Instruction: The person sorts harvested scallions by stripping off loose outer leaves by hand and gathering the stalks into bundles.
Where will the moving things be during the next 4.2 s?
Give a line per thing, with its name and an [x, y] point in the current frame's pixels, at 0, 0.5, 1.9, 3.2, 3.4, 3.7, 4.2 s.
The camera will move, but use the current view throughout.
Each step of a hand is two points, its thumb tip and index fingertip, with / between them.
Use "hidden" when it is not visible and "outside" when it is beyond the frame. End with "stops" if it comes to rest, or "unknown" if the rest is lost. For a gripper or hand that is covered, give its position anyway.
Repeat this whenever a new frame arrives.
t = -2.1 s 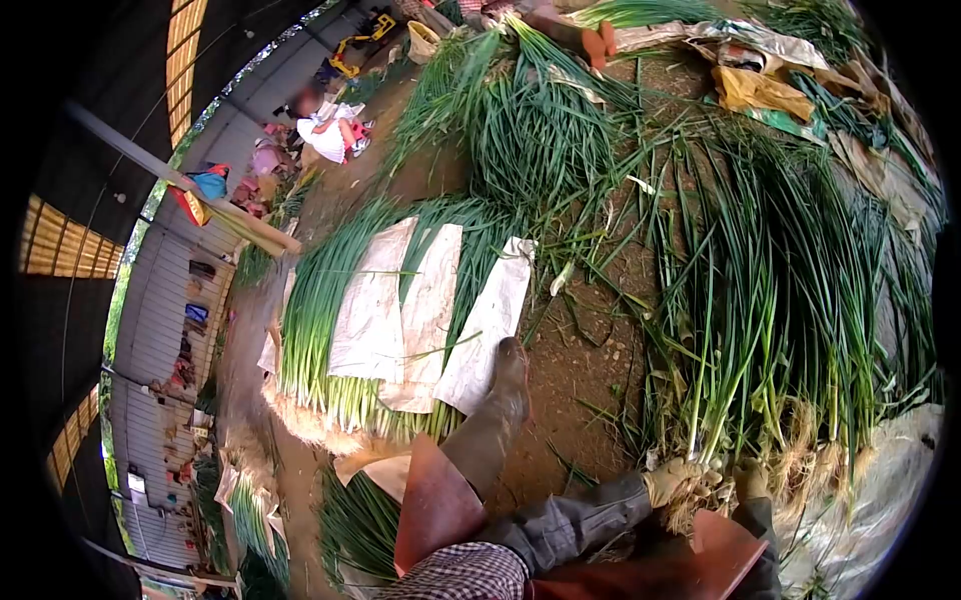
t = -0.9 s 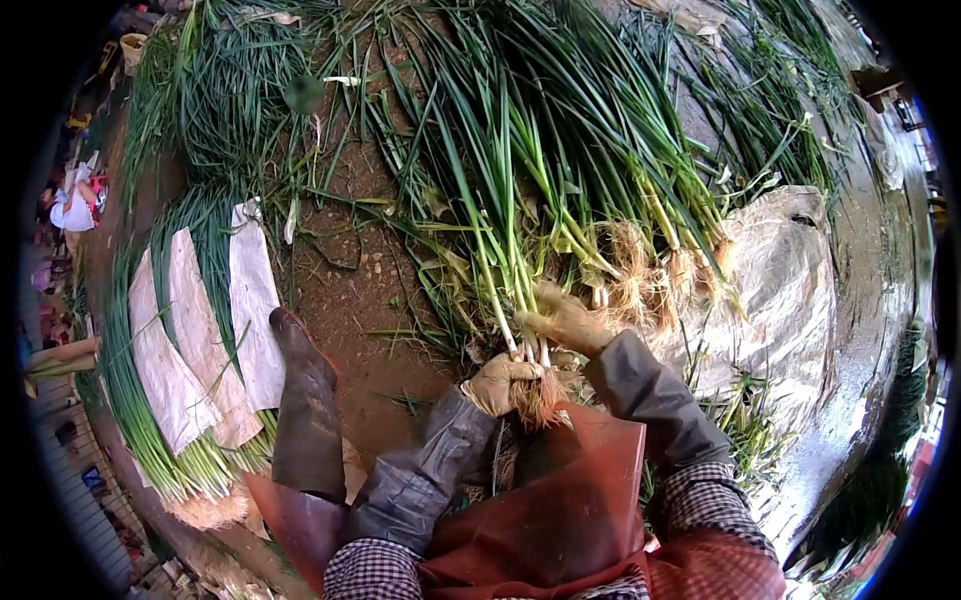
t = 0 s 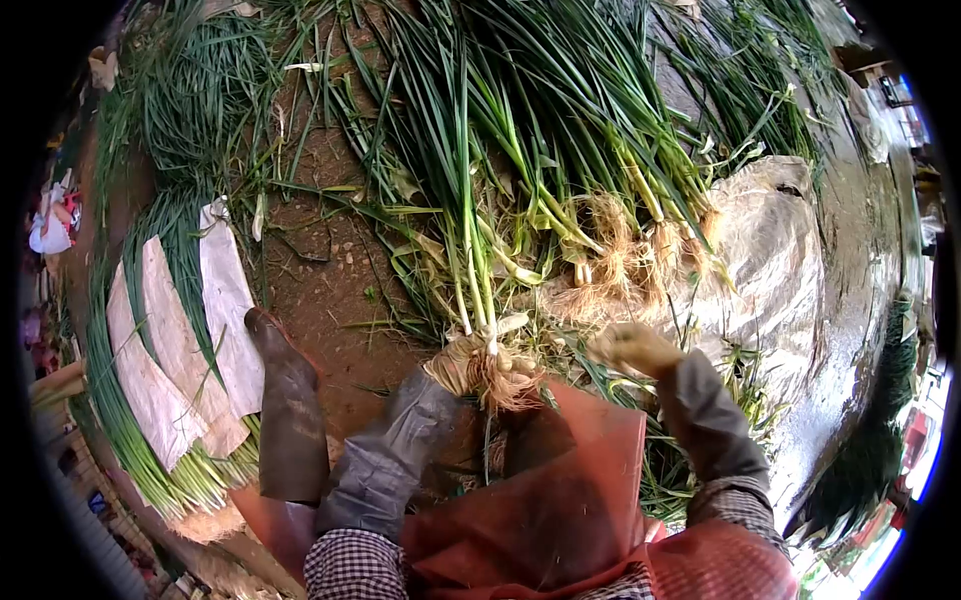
bunch of scallions: [463, 217] [455, 222] [449, 219] [461, 220] [464, 228] [458, 227] [446, 232]
left hand: [484, 331]/[519, 327] [474, 354]/[514, 354] [518, 321]/[528, 304] [517, 347]/[522, 327] [534, 345]/[534, 324] [520, 340]/[513, 320] [502, 340]/[496, 321]
right hand: [601, 343]/[606, 360] [488, 360]/[473, 349] [552, 264]/[550, 273] [590, 318]/[584, 329] [568, 343]/[570, 352] [593, 293]/[600, 295] [545, 367]/[535, 362]

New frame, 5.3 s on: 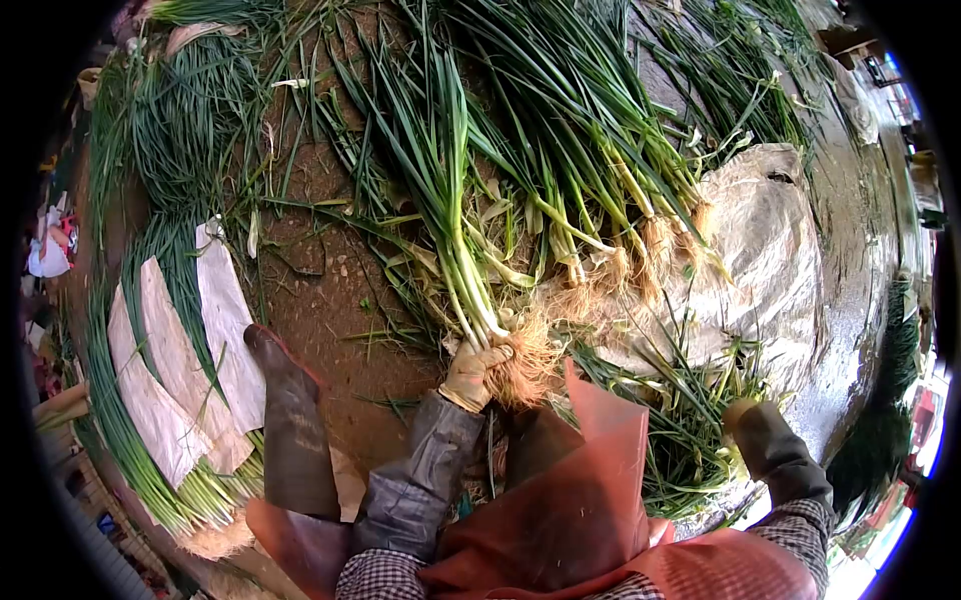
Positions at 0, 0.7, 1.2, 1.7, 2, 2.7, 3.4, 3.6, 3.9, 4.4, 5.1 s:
bunch of scallions: [447, 232] [431, 216] [459, 233] [458, 237] [429, 203] [460, 210] [476, 231] [475, 220] [464, 201] [305, 299] hidden
left hand: [506, 351]/[509, 330] [501, 344]/[502, 322] [524, 340]/[520, 326] [511, 347]/[510, 319] [486, 361]/[494, 335] [531, 342]/[537, 325] [515, 346]/[529, 340] [522, 353]/[542, 352] [498, 335]/[516, 321] [309, 393]/[367, 353] outside
right hand: [676, 400]/[688, 401] [564, 233]/[565, 230] [569, 313]/[558, 314] [604, 362]/[603, 367] [647, 315]/[647, 294] [562, 331]/[572, 333] [573, 333]/[580, 342] [650, 398]/[651, 390] [535, 349]/[519, 334] [467, 472]/[442, 422] [590, 345]/[601, 354]

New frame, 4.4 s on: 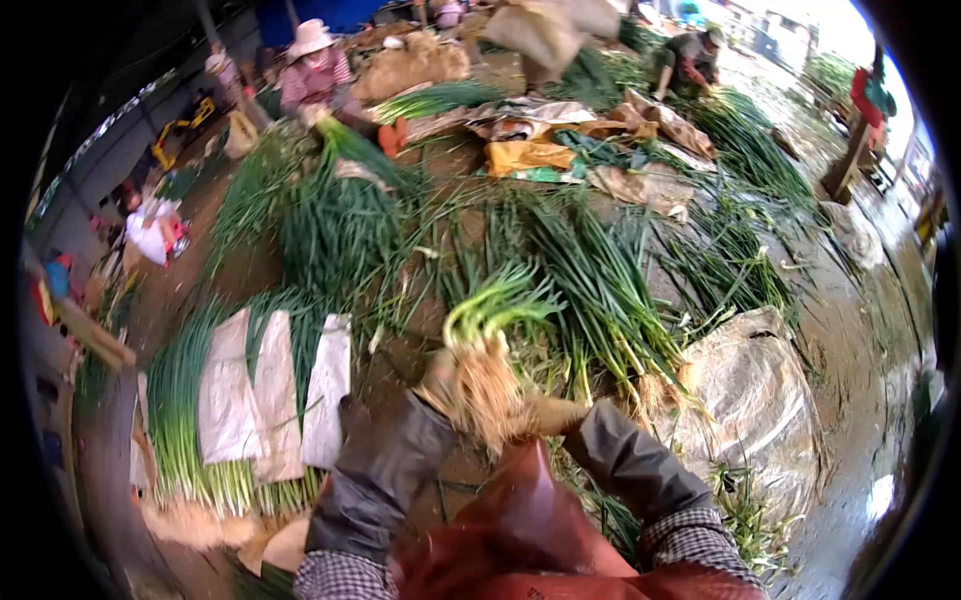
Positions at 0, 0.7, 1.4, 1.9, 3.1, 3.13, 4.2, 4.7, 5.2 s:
bunch of scallions: [483, 318] [157, 584] outside hidden hidden hidden hidden hidden hidden
bunch of scallions: hidden hidden hidden hidden [547, 350] [547, 350] [535, 352] [523, 344] [526, 363]
left hand: [467, 350]/[492, 342] outside/[199, 593] [404, 565]/[400, 555] [415, 447]/[408, 435] [553, 429]/[549, 422] [551, 428]/[547, 422] [534, 432]/[542, 419] [546, 434]/[544, 425] [542, 427]/[541, 423]
right hand: [505, 427]/[497, 415] [573, 393]/[581, 406] [586, 522]/[593, 525] [644, 418]/[646, 420] [545, 391]/[548, 399] [546, 394]/[549, 403] [632, 457]/[631, 456] [557, 387]/[555, 398] [574, 410]/[570, 423]

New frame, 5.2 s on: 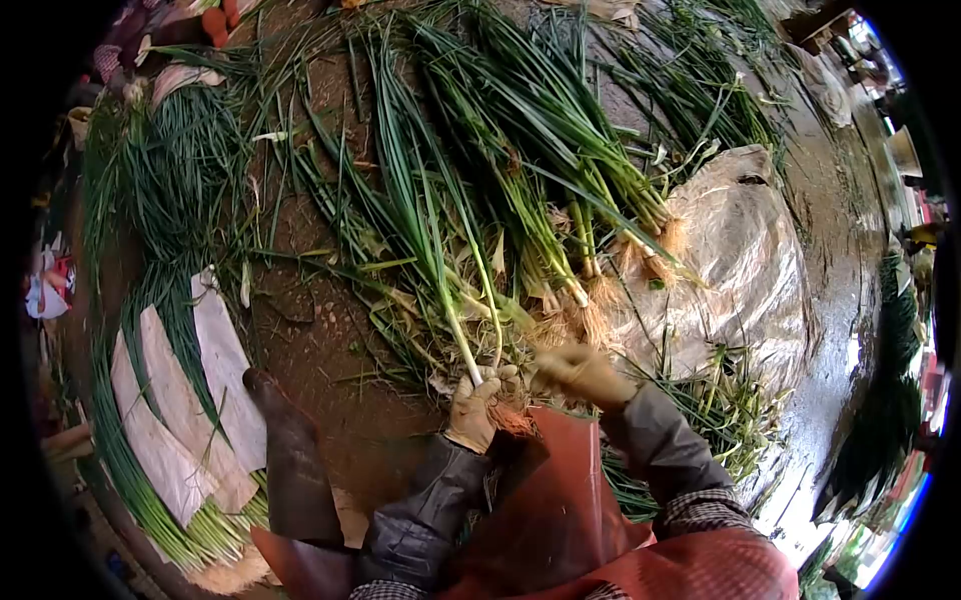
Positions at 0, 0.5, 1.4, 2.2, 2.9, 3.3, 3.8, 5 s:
bunch of scallions: [443, 277] [457, 284] [446, 285] [448, 285] [450, 270] [456, 268] [375, 275] [435, 281]
loose outer scallion leaves: hidden hidden hidden hidden [513, 356] [629, 372] hidden hidden
left hand: [496, 382]/[493, 372] [506, 383]/[513, 372] [518, 367]/[510, 351] [488, 390]/[494, 366] [492, 378]/[504, 368] [471, 382]/[491, 363] [446, 404]/[445, 371] [557, 365]/[557, 350]
right hand: [543, 359]/[540, 375] [529, 367]/[536, 365] [519, 362]/[530, 366] [499, 299]/[494, 309] [508, 341]/[505, 351] [679, 442]/[684, 433] [527, 360]/[519, 327] [550, 315]/[554, 318]

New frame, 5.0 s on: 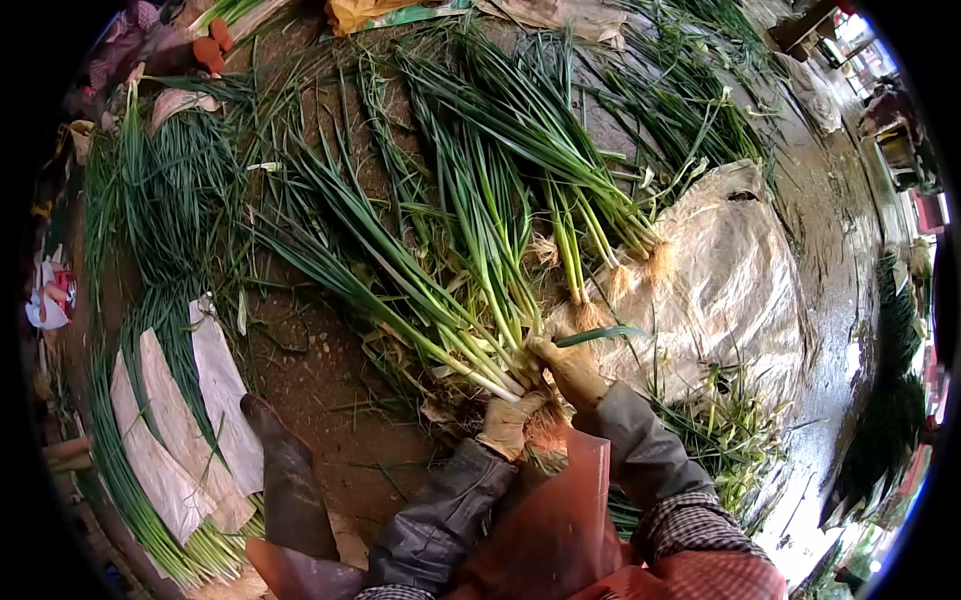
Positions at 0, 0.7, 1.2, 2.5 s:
bunch of scallions: [420, 315] [405, 305] [385, 292] hidden
left hand: [541, 395]/[541, 380] [492, 398]/[499, 382] [488, 399]/[492, 384] unknown
right hand: [533, 347]/[537, 349] [499, 352]/[501, 357] [492, 370]/[496, 375] outside

